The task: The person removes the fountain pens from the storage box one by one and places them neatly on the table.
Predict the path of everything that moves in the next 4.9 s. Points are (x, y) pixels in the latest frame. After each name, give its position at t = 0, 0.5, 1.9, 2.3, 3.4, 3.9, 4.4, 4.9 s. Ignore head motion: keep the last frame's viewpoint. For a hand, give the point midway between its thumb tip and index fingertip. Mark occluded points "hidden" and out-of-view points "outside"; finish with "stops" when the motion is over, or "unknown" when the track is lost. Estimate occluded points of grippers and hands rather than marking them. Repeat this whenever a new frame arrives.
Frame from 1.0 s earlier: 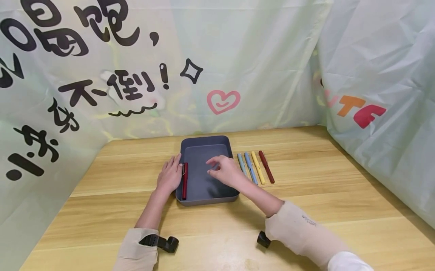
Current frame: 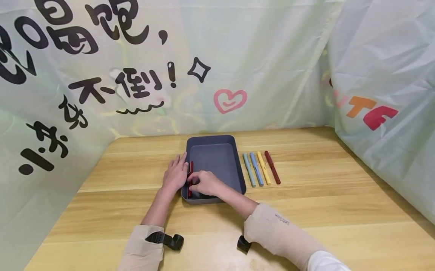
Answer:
dark red fountain pen: (191, 178) (195, 177) (200, 175) (201, 175) (210, 171) (214, 170) (217, 167) (221, 166)
right hand: (192, 187) (194, 187) (202, 182) (204, 182) (213, 178) (217, 177) (220, 175) (225, 173)

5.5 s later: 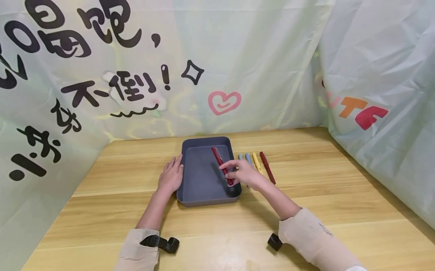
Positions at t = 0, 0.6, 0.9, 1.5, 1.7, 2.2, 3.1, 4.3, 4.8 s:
dark red fountain pen: (222, 166) (232, 163) (238, 162) (250, 161) (253, 160) (261, 159) (275, 159) (278, 164) (278, 166)
right hand: (227, 172) (237, 170) (242, 169) (254, 167) (257, 167) (267, 166) (280, 166) (283, 169) (283, 171)

